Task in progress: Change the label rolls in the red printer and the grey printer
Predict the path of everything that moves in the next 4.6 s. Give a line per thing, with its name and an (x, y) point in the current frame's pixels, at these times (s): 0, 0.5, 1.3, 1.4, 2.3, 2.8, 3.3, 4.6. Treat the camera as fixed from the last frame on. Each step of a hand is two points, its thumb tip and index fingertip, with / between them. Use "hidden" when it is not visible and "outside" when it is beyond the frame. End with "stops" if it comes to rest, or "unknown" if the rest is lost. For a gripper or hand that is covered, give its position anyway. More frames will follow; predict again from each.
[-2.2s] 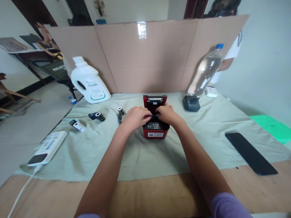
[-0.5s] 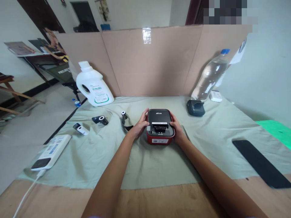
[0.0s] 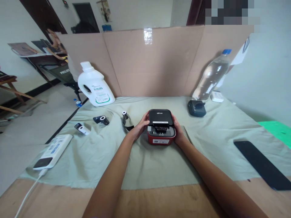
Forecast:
red label printer with black lid: (161, 127) (161, 127) (161, 127) (161, 127) (161, 127) (133, 105) (110, 107) (109, 108)
black label roll with long curled tail: (126, 116) (126, 116) (122, 116) (122, 116) (112, 129) stops
left hand: (150, 121)/(151, 110) (151, 124)/(152, 111) (125, 117)/(124, 113) (123, 117)/(122, 114) (151, 120)/(153, 116) (124, 102)/(127, 96) (103, 105)/(105, 99) (180, 150)/(180, 138)
right hand: (174, 119)/(168, 112) (171, 122)/(168, 113) (172, 122)/(169, 113) (171, 122)/(169, 113) (170, 137)/(171, 120) (134, 116)/(140, 95) (109, 114)/(115, 99) (192, 112)/(204, 107)

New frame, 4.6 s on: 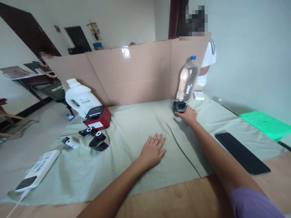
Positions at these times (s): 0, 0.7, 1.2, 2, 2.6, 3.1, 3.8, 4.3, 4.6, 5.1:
small dark grey printer: (180, 108) (146, 131) (148, 134) (148, 135) (149, 135) (149, 134) (146, 135) (144, 131) (143, 135) (145, 134)
black label roll with white core: hidden hidden hidden hidden hidden (149, 130) (149, 127) (77, 149) (71, 164) (71, 161)
left hand: (165, 150)/(165, 138) (140, 132)/(142, 127) (140, 138)/(143, 129) (145, 136)/(144, 129) (147, 136)/(144, 129) (147, 136)/(144, 129) (147, 136)/(143, 129) (146, 136)/(144, 129) (145, 136)/(144, 129) (148, 137)/(143, 129)
right hand: (176, 113)/(186, 107) (142, 140)/(152, 124) (143, 143)/(156, 126) (157, 132)/(157, 125) (155, 122)/(154, 122) (151, 122)/(153, 124) (152, 129)/(150, 126) (77, 150)/(77, 146) (64, 165)/(71, 158) (95, 136)/(99, 136)

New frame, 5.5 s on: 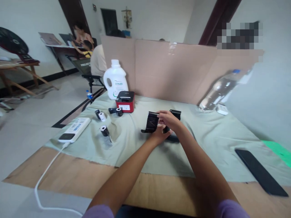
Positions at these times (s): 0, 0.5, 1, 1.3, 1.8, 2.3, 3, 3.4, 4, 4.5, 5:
red label printer with black lid: (125, 102) (125, 102) (125, 102) (125, 102) (125, 102) (125, 102) (125, 102) (125, 102) (128, 100) (169, 112) (171, 120)
small dark grey printer: (173, 130) (177, 131) (176, 133) (175, 132) (175, 133) (174, 132) (198, 116) stops
black label roll with long curled tail: (154, 121) (176, 127) (174, 127) (176, 128) hidden hidden hidden hidden hidden hidden hidden
left hand: (172, 131)/(168, 126) (171, 131)/(175, 125) (171, 133)/(176, 132) (171, 133)/(176, 132) (170, 133)/(176, 129) (171, 140)/(174, 124) (196, 123)/(198, 112) (147, 99)/(144, 91) (120, 99)/(123, 101) (163, 111)/(162, 106) (163, 123)/(159, 116)
right hand: (157, 116)/(157, 114) (180, 123)/(178, 121) (178, 124)/(176, 122) (181, 115)/(179, 112) (175, 126)/(175, 120) (182, 126)/(179, 123) (206, 112)/(202, 111) (183, 110)/(183, 103) (125, 106)/(135, 95) (167, 121)/(180, 106) unknown

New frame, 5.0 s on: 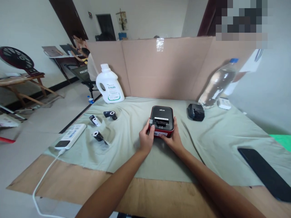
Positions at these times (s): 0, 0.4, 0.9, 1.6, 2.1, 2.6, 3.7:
left hand: (153, 125)/(150, 118) (152, 125)/(150, 119) (153, 125)/(152, 122) stops

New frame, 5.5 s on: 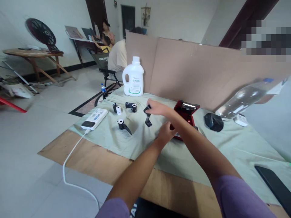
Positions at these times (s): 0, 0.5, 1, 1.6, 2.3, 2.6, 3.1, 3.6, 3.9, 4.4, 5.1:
red label printer with black lid: (184, 121) (186, 123) (184, 124) (181, 126) stops
black label roll with white core: (121, 125) (121, 125) (146, 115) (181, 120) (179, 120) (179, 120) (183, 122) (188, 122) hidden hidden hidden
black label roll with short tail: (148, 111) (138, 116) stops
right hand: (148, 111)/(146, 106) (125, 114)/(127, 112) (151, 114)/(152, 111) (186, 120)/(182, 118) (185, 120)/(182, 118) (185, 121)/(182, 118) (186, 122)/(182, 121) (201, 108)/(195, 108) (195, 122)/(192, 114) (196, 123)/(190, 115) (194, 125)/(190, 115)

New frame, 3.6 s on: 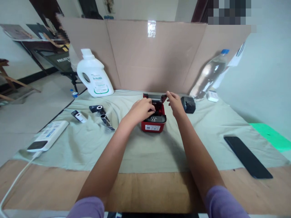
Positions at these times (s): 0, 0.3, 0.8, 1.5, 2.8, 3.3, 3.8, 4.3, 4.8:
red label printer with black lid: (154, 117) (154, 117) (153, 117) (155, 117) (155, 116) (113, 94) (111, 95) stops
left hand: (154, 111)/(156, 113) (156, 112)/(156, 114) (146, 112)/(145, 99) (146, 113)/(145, 100) (146, 110)/(146, 108) (105, 88)/(106, 88) unknown
right hand: (166, 94)/(163, 96) (164, 110)/(163, 103) (165, 111)/(161, 104) (163, 114)/(160, 103) (157, 128)/(162, 110) (111, 101)/(118, 83) (119, 104)/(122, 95) (181, 106)/(195, 101) (183, 109)/(199, 103)

